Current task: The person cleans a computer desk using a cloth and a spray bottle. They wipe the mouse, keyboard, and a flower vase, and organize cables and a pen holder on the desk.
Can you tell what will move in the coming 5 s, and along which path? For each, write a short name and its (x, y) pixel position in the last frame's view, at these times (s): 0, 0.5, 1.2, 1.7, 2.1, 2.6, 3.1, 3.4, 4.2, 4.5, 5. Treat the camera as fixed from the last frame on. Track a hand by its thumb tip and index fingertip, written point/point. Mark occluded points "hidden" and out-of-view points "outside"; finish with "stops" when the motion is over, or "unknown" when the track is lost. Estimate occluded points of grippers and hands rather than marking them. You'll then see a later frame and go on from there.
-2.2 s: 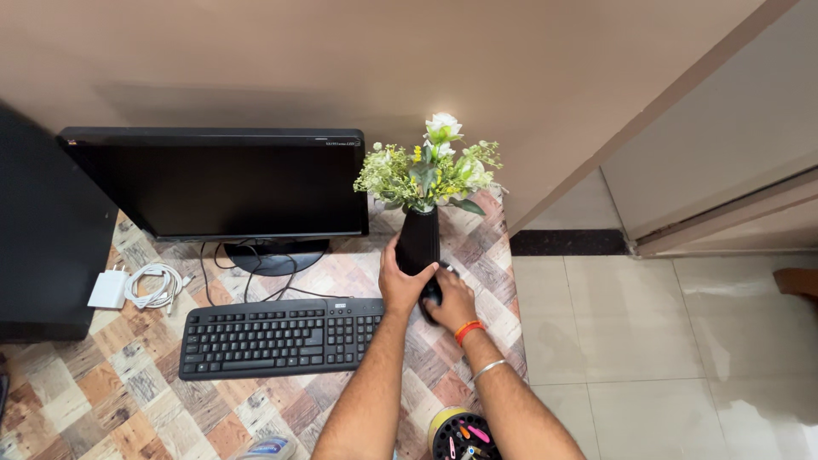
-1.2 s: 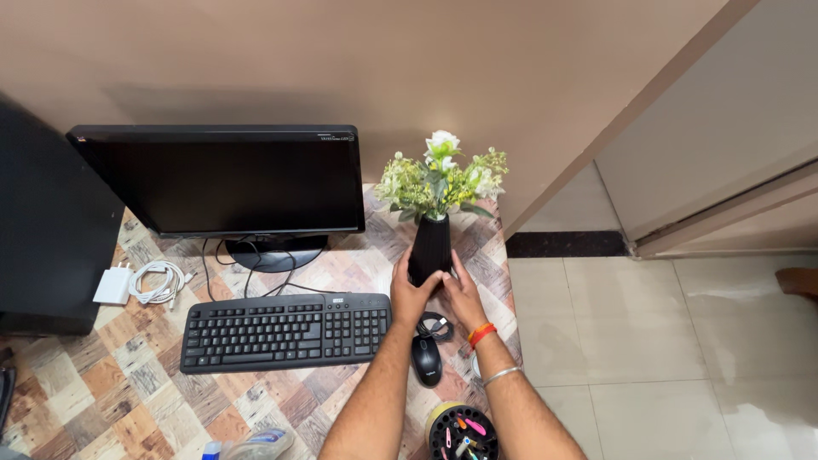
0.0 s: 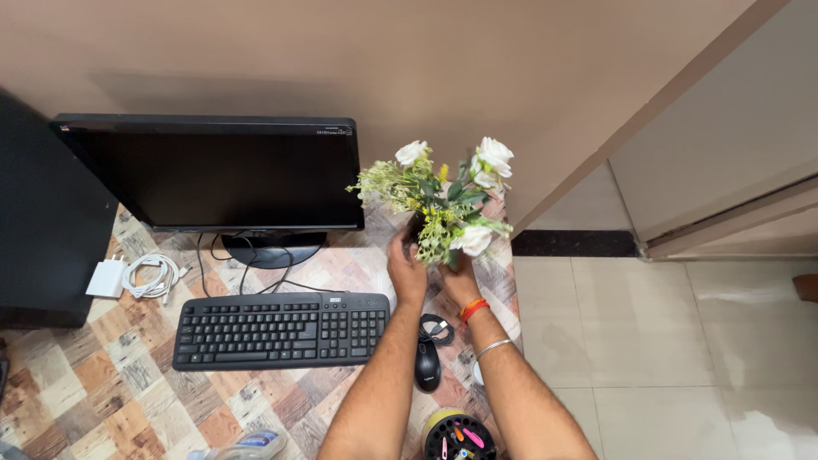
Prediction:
black mouse with coiled cable: (427, 364) (427, 364) (427, 364) (427, 364) (427, 364) (427, 364) (427, 364) (427, 364) (453, 380) (449, 405) (450, 432)
yellow and black pen holder: (458, 438) (458, 438) (458, 438) (458, 438) (458, 438) (474, 419) (503, 331) (498, 293) (487, 292) stops
small round white container: (477, 373) (477, 373) (477, 373) (477, 373) (477, 373) (477, 373) (477, 373) (477, 373) (510, 372) (507, 375) (501, 390)
left hand: (414, 248)/(406, 229) (380, 265)/(393, 243) (337, 293)/(368, 267) (328, 383)/(361, 359) (399, 422)/(404, 388) (462, 459)/(438, 393) (482, 364)/(466, 312) (478, 321)/(462, 280) (458, 361)/(454, 322) (454, 383)/(452, 348) (467, 400)/(458, 370)
right hand: (440, 263)/(450, 241) (448, 268)/(458, 250) (466, 288)/(461, 266) (464, 381)/(463, 350) (487, 395)/(490, 367) (496, 402)/(488, 378) (504, 370)/(529, 314) (493, 330)/(525, 283) (485, 380)/(500, 339) (487, 376)/(501, 342) (485, 386)/(494, 350)

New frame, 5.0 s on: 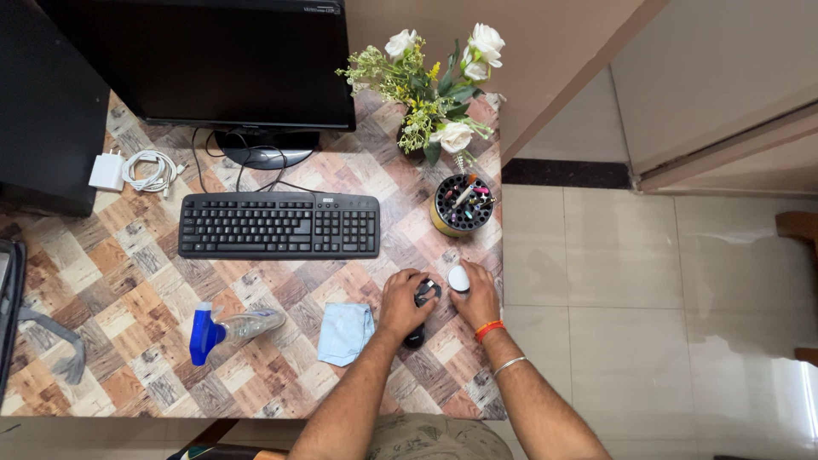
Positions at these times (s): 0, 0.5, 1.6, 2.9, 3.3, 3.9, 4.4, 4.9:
small round white container: (458, 279) (435, 280) (425, 270) (396, 257) (389, 265) (395, 263) (386, 262) (379, 281)
left hand: (432, 299)/(426, 273) (424, 282)/(426, 262) (421, 280)/(421, 256) (377, 266)/(380, 236) (390, 281)/(388, 245) (390, 277)/(386, 243) (389, 279)/(382, 243) (378, 298)/(377, 263)
right hand: (452, 291)/(462, 259) (430, 302)/(437, 263) (428, 286)/(427, 256) (414, 268)/(415, 231) (398, 284)/(396, 244) (400, 275)/(401, 238) (399, 284)/(395, 245) (392, 276)/(387, 263)

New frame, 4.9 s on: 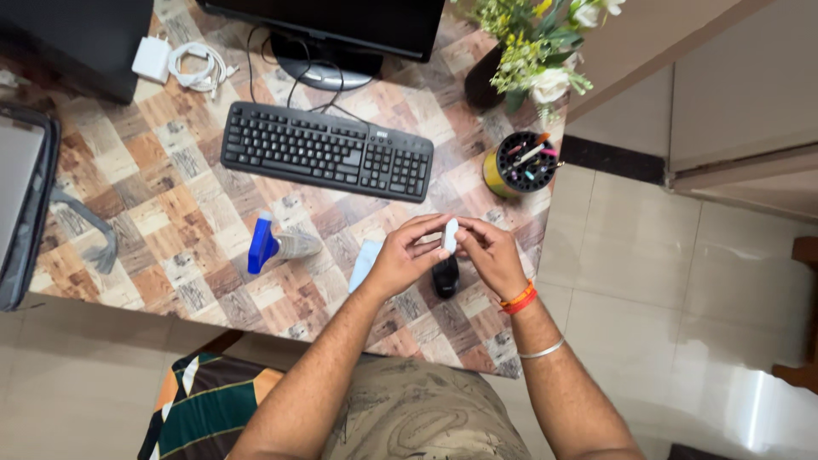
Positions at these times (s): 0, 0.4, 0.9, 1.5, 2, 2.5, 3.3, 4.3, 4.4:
black mouse with coiled cable: (445, 275) (445, 275) (445, 275) (445, 275) (445, 275) (451, 274) (444, 219) (446, 196) (446, 196)
small round white container: (450, 235) (430, 233) (438, 234) (501, 215) (506, 207) (501, 201) stops
light blue cloth: (366, 264) (366, 264) (366, 264) (366, 264) (366, 264) (366, 264) (366, 264) (398, 269) (390, 264)
left hand: (445, 252)/(448, 216) (429, 249)/(429, 215) (441, 251)/(437, 212) (476, 233)/(483, 209) (473, 223)/(477, 198) (457, 278)/(437, 244) (445, 241)/(433, 204) (392, 259)/(388, 232) (376, 275)/(376, 256)
right hand: (459, 233)/(452, 218) (436, 256)/(436, 217) (440, 258)/(446, 216) (493, 229)/(512, 210) (497, 225)/(515, 203) (467, 262)/(497, 230) (446, 231)/(477, 186) (418, 267)/(424, 236) (401, 274)/(412, 236)

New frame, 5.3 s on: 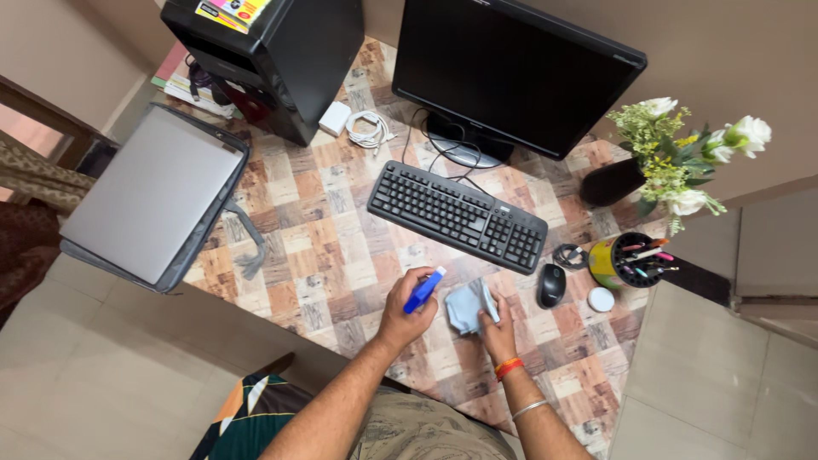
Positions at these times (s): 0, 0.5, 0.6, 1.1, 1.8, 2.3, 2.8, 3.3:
light blue cloth: (469, 307) (452, 300) (453, 308) (477, 324) (478, 323) (421, 295) (422, 300) (442, 315)
clear spray bottle with blue nozzle: (419, 299) (403, 295) (405, 300) (417, 346) (399, 342) (359, 348) (349, 331) (379, 322)
left hand: (432, 293)/(430, 270) (425, 288)/(410, 270) (426, 291)/(415, 275) (426, 339)/(422, 322) (417, 334)/(407, 323) (385, 342)/(375, 331) (368, 332)/(363, 321) (404, 323)/(393, 303)
right hand: (481, 313)/(488, 291) (458, 321)/(443, 287) (447, 339)/(427, 308) (463, 344)/(458, 315) (465, 348)/(460, 319) (405, 320)/(401, 292) (441, 303)/(452, 270) (425, 337)/(419, 310)

